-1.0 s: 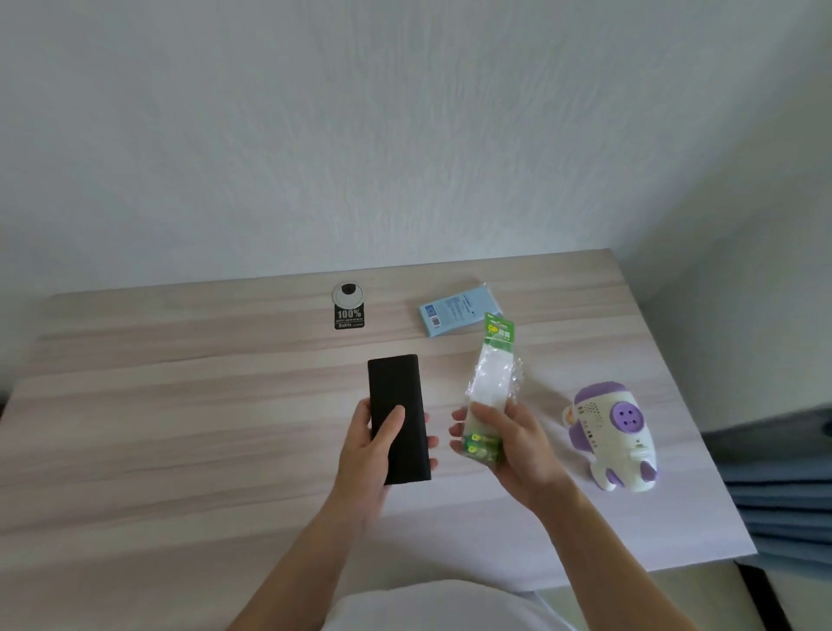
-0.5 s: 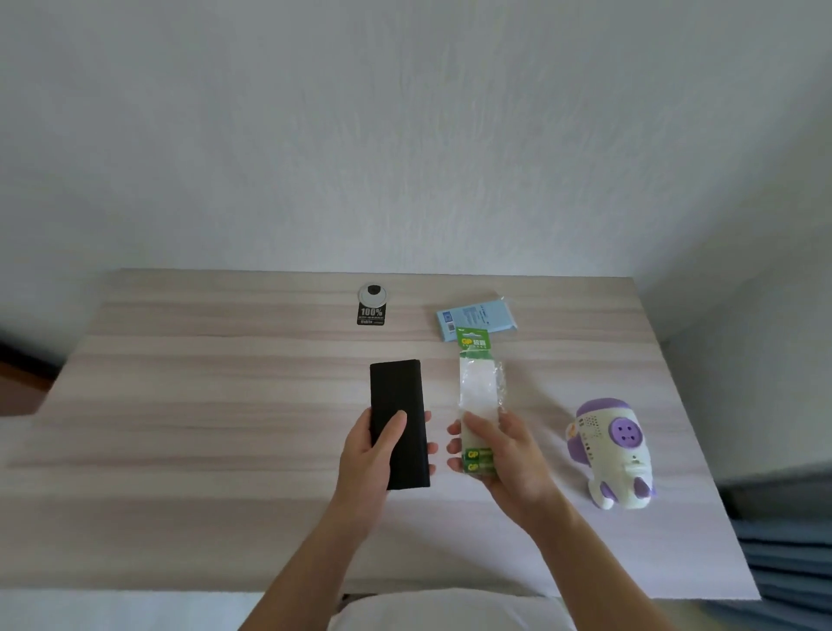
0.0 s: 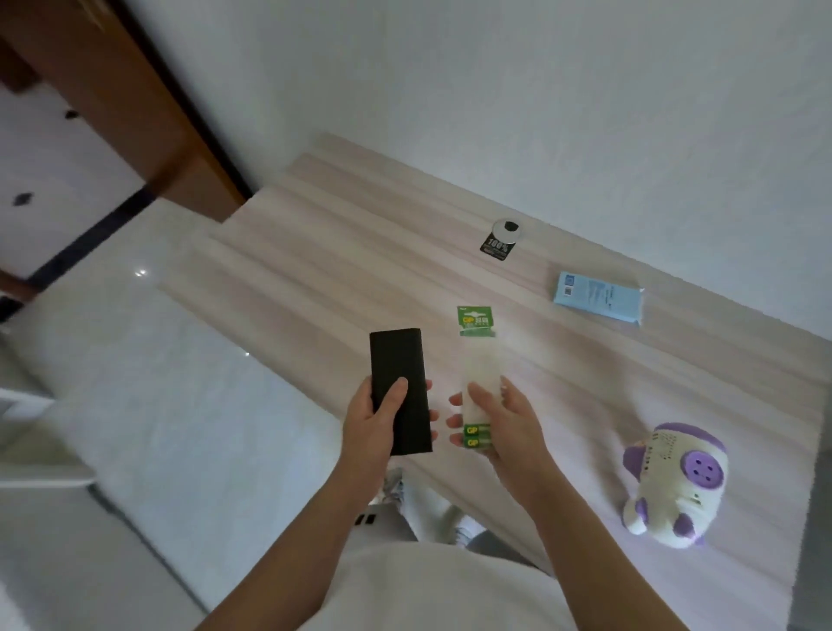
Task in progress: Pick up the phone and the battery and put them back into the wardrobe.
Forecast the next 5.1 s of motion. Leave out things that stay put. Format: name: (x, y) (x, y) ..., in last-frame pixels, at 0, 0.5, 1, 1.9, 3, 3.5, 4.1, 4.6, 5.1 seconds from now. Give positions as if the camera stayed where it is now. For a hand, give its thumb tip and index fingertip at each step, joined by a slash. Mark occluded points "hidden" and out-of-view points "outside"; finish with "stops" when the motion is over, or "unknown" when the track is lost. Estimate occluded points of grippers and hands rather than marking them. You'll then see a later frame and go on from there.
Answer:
black phone: (400, 392) (229, 524) (73, 580) outside outside outside outside outside outside
green and clear battery pack: (478, 377) (303, 445) (136, 475) outside outside outside outside outside outside
left hand: (404, 383)/(408, 373) (224, 516)/(229, 498) (62, 573)/(71, 559) outside outside outside outside outside outside
right hand: (472, 386)/(466, 380) (300, 458)/(293, 456) (135, 492)/(132, 490) outside outside outside outside outside outside

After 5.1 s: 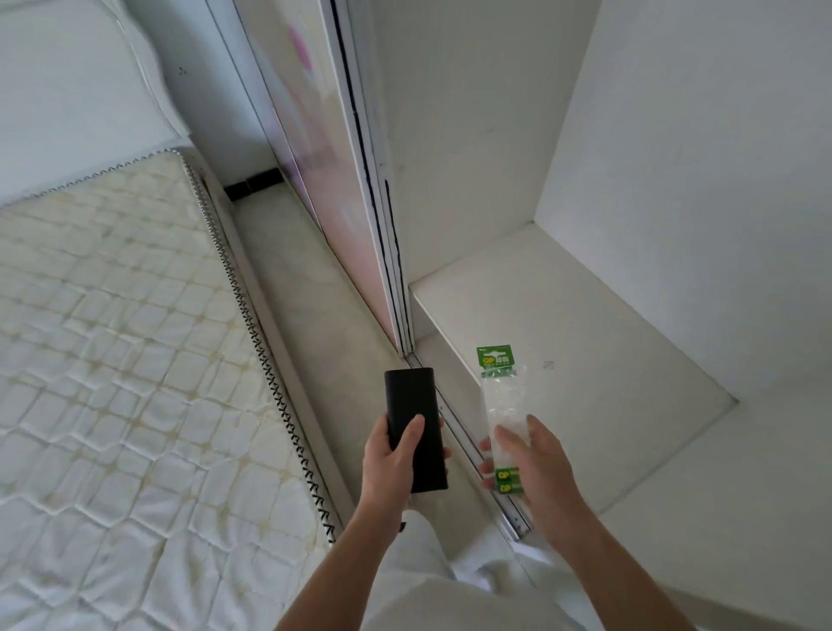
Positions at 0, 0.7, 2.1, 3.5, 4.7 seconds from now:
black phone: (416, 429) (385, 252) (488, 310) (524, 288) (529, 282)
green and clear battery pack: (504, 419) (454, 282) (529, 324) (551, 300) (562, 299)
left hand: (421, 420)/(417, 412) (392, 255)/(397, 256) (489, 319)/(493, 312) (522, 298)/(518, 283) (516, 306)/(531, 289)
right hand: (497, 430)/(495, 426) (445, 289)/(444, 291) (525, 328)/(523, 328) (548, 305)/(556, 311) (553, 326)/(566, 314)

